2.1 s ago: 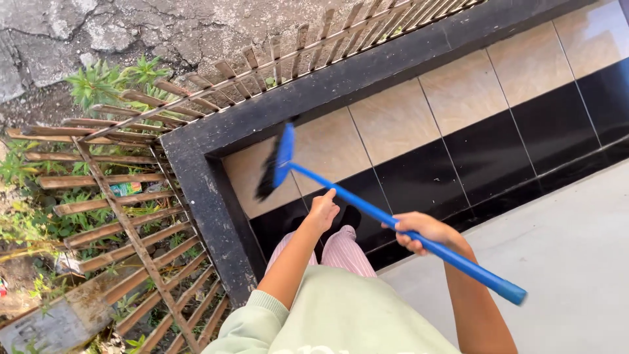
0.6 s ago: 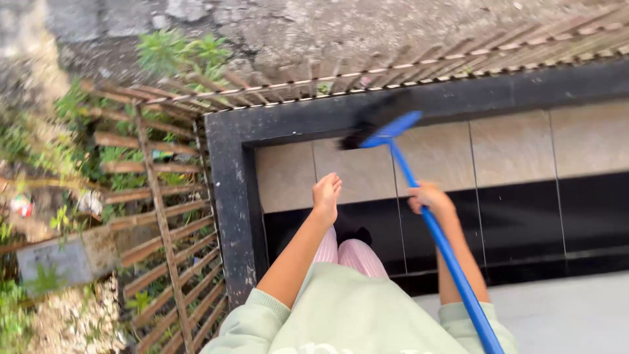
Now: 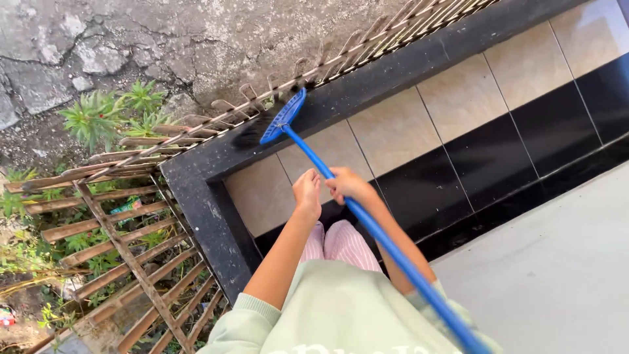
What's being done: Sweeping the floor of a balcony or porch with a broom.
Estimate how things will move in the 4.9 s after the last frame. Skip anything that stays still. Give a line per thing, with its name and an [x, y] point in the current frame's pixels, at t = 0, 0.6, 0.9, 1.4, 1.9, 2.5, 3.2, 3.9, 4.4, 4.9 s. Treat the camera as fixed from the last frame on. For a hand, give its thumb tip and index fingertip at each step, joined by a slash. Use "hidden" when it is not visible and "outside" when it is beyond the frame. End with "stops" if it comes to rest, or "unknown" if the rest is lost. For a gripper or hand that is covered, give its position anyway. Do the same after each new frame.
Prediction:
blue broom with black bristles: [342, 194] [397, 177] [354, 198] [445, 156] [457, 133] [455, 149] [399, 199] [282, 226] [420, 178] [423, 206]
left hand: [310, 170]/[315, 168] [313, 166]/[317, 163] [322, 154]/[325, 152] [361, 141]/[363, 141] [385, 132]/[388, 132] [414, 141]/[416, 142] [364, 176]/[369, 174] [305, 212]/[310, 210] [351, 194]/[357, 192] [415, 178]/[418, 178]
right hand: [325, 183]/[322, 180] [382, 175]/[381, 171] [330, 188]/[326, 182] [431, 140]/[432, 135] [443, 118]/[450, 118] [442, 139]/[445, 136] [389, 197]/[393, 199] [304, 255]/[309, 257] [411, 201]/[417, 208] [421, 232]/[426, 233]

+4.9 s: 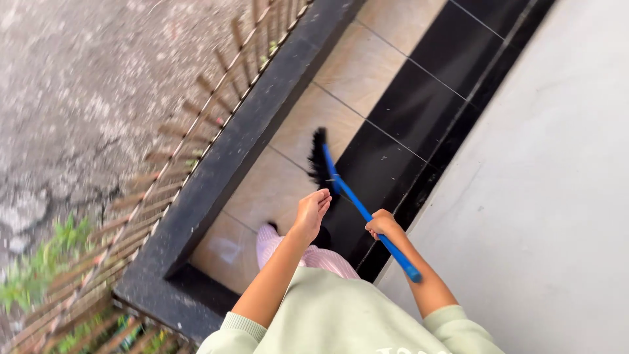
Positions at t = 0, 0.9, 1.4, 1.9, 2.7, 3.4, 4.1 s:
blue broom with black bristles: [356, 203] [336, 298] [295, 304] [384, 194] [311, 309] outside outside
left hand: [321, 192]/[327, 188] [340, 239]/[341, 245] [332, 247]/[331, 254] [343, 209]/[345, 215] [301, 321]/[304, 314] outside outside
right hand: [366, 228]/[370, 227] [313, 313]/[312, 319] [283, 296]/[282, 299] [352, 222]/[349, 225] [315, 336]/[303, 319] outside outside

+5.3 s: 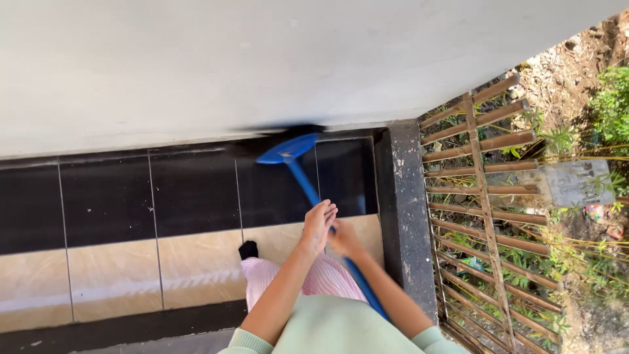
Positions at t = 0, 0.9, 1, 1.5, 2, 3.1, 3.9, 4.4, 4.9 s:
blue broom with black bristles: [328, 222] [238, 223] [208, 222] [317, 219] [209, 230] [83, 240] [310, 225] [321, 216] [326, 210]
left hand: [324, 202]/[331, 200] [226, 216]/[238, 213] [215, 218]/[227, 215] [209, 226]/[223, 222] [176, 225]/[191, 219] [43, 244]/[63, 235] [181, 226]/[196, 222] [229, 228]/[240, 224] [228, 228]/[239, 227]
right hand: [326, 228]/[329, 220] [230, 236]/[236, 232] [213, 247]/[218, 242] [307, 227]/[312, 229] [204, 240]/[210, 234] [85, 249]/[81, 232] [306, 238]/[310, 243] [330, 259]/[328, 254] [327, 247]/[330, 242]

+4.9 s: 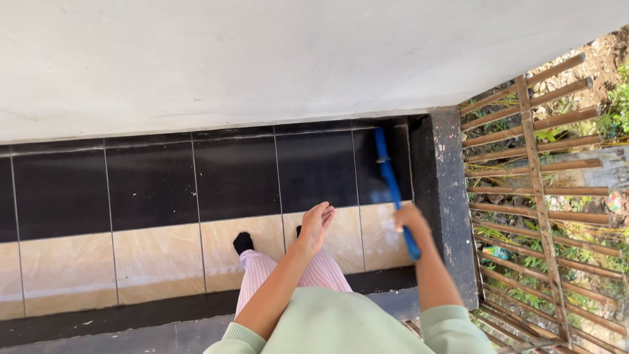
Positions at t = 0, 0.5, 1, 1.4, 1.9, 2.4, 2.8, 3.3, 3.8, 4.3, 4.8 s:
blue broom with black bristles: [394, 192] [289, 197] [235, 226] [174, 217] [307, 212] [320, 211] [220, 211] [192, 218] [162, 209] [118, 221] [87, 230]
left hand: [323, 203]/[329, 203] [296, 200]/[304, 198] [215, 225]/[227, 218] [169, 236]/[182, 227] [245, 211]/[255, 207] [286, 229]/[295, 230] [205, 223]/[215, 219] [149, 255]/[161, 246] [130, 255]/[141, 245] [121, 248]/[133, 237] [106, 253]/[116, 242]
right hand: [397, 228]/[398, 223] [331, 239]/[335, 239] [250, 244]/[262, 249] [214, 236]/[221, 238] [320, 241]/[323, 243] [326, 248]/[327, 242] [242, 235]/[244, 235] [204, 234]/[214, 238] [191, 224]/[196, 222] [140, 225]/[143, 229] [121, 229]/[121, 226]

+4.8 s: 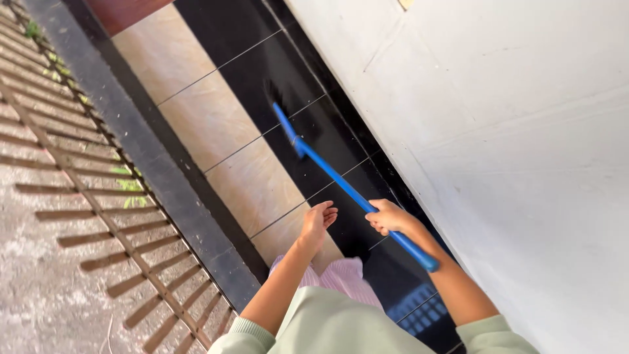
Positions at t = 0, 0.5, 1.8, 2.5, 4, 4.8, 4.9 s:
blue broom with black bristles: [346, 187] [339, 205] [290, 229] [348, 315] [342, 195] [308, 266] [308, 269]
left hand: [324, 202]/[333, 201] [340, 216]/[348, 214] [313, 297]/[316, 287] [327, 309]/[327, 299] [343, 264]/[342, 254] [293, 266]/[281, 278] [293, 262]/[293, 263]
right hand: [365, 216]/[365, 213] [356, 231]/[362, 232] [313, 235]/[315, 234] [374, 295]/[372, 295] [366, 191]/[367, 189] [342, 257]/[335, 256] [341, 265]/[336, 265]

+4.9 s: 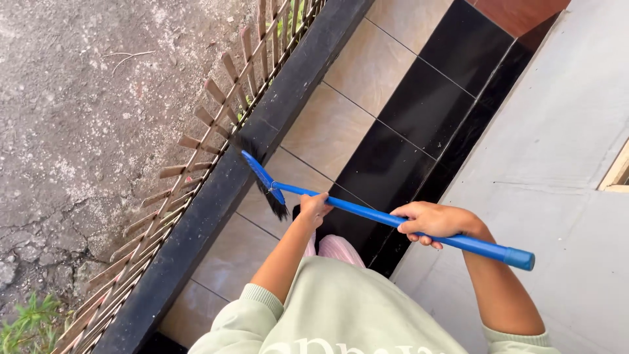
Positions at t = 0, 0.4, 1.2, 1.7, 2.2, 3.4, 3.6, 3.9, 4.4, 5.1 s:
blue broom with black bristles: [346, 206] [343, 192] [359, 138] [405, 80] [426, 52] [387, 132] [365, 158] [344, 133] [400, 92] [446, 122]
left hand: [328, 191]/[322, 192] [337, 182]/[314, 183] [315, 153]/[316, 153] [330, 129]/[332, 127] [336, 115]/[338, 113] [369, 101]/[372, 102] [366, 108]/[369, 108] [360, 122]/[363, 122] [359, 130]/[361, 130] [409, 122]/[412, 125]
right hand: [402, 229]/[387, 226] [368, 206]/[356, 202] [347, 146]/[350, 143] [402, 86]/[398, 86] [411, 41]/[413, 42] [375, 135]/[382, 131] [372, 136]/[379, 133] [376, 121]/[383, 118] [402, 111]/[406, 107] [439, 140]/[440, 143]

